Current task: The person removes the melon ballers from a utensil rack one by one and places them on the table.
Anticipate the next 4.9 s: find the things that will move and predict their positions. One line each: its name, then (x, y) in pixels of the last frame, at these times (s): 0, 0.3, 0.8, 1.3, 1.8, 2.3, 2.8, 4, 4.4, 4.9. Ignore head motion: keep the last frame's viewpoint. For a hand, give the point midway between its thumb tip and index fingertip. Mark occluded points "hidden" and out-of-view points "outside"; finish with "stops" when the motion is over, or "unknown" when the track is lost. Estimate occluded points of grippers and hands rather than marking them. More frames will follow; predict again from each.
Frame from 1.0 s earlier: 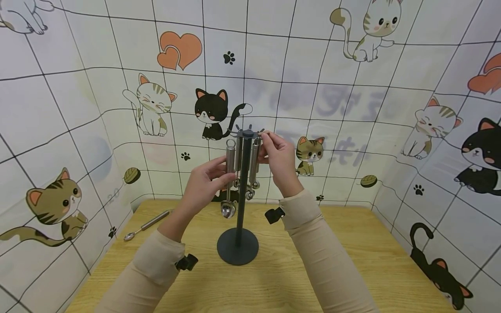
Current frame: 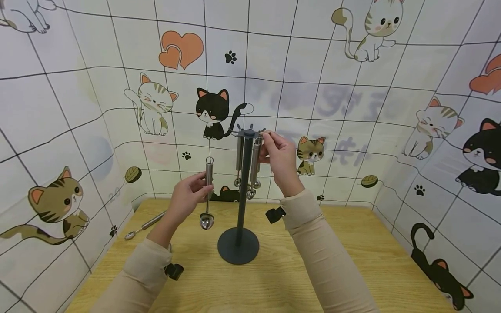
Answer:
large steel melon baller: (208, 195) (203, 199) (197, 207) (193, 214) (192, 222) (191, 224) (191, 228) stops
large steel melon baller: hidden (168, 248) (168, 248) (168, 248) (168, 248) hidden hidden hidden hidden (173, 222)
left hand: (215, 180) (209, 184) (202, 189) (197, 194) (197, 199) (197, 204) (195, 210) (195, 217) (194, 216) (175, 221)

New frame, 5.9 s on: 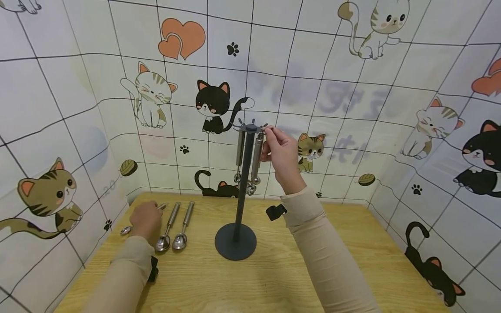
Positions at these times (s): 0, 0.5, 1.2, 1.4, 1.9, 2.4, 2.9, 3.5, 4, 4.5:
small steel melon baller: (144, 218) (151, 215) (156, 216) (155, 215) (156, 216) (156, 216) (156, 217) (156, 221) stops
left hand: (160, 211) (148, 220) (157, 220) (157, 220) (158, 219) (158, 213) (194, 177) (236, 155) (245, 152) (242, 148)

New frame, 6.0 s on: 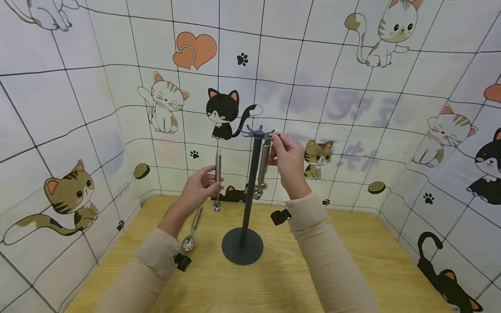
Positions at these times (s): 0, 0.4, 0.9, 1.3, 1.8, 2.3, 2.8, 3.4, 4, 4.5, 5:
small steel melon baller: (218, 181) (215, 190) (214, 198) (212, 202) (212, 209) (211, 219) (210, 227) stops
left hand: (222, 175) (220, 184) (217, 192) (216, 192) (215, 198) (215, 207) (214, 215) (213, 223) (213, 224) (211, 223) (210, 218)

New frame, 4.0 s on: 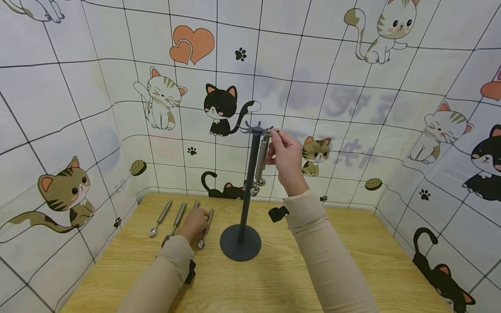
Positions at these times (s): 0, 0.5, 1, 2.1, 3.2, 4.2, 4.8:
dark gray utensil rack: (247, 193) (247, 193) (247, 193) (247, 193) (247, 193) (247, 193) (240, 202)
left hand: (211, 221) (208, 220) (208, 216) (264, 161) (264, 161) (261, 164) (260, 162)
right hand: (273, 131) (273, 131) (273, 131) (272, 131) (267, 133) (277, 122) (262, 124)

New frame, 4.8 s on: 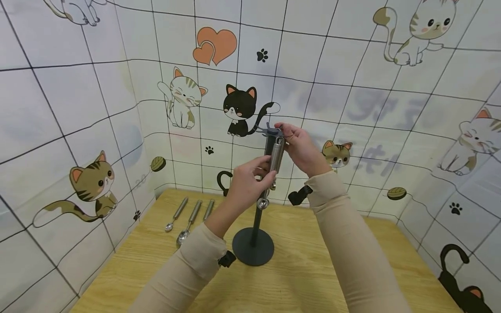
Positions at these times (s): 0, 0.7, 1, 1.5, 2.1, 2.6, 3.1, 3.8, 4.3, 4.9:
medium steel melon baller: (272, 171) (260, 175) (243, 183) (204, 200) (182, 216) (170, 230) (155, 241) (146, 251) (141, 259) (138, 259)
dark gray utensil rack: (259, 206) (263, 191) (263, 191) (261, 190) (261, 190) (260, 190) (261, 188) (264, 193) stops
left hand: (278, 165) (268, 167) (249, 175) (211, 189) (189, 205) (179, 217) (164, 227) (155, 239) (153, 244) (152, 245)
right hand: (281, 126) (287, 128) (287, 129) (287, 130) (301, 125) (288, 125) (290, 129) (295, 132) stops

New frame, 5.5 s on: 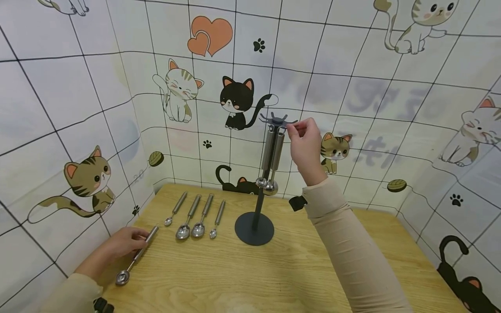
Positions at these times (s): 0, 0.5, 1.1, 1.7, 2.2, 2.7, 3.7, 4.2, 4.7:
left hand: (151, 240) (155, 241) (155, 241) (155, 238) (156, 225) (184, 205) (251, 163) (263, 152) (269, 151)

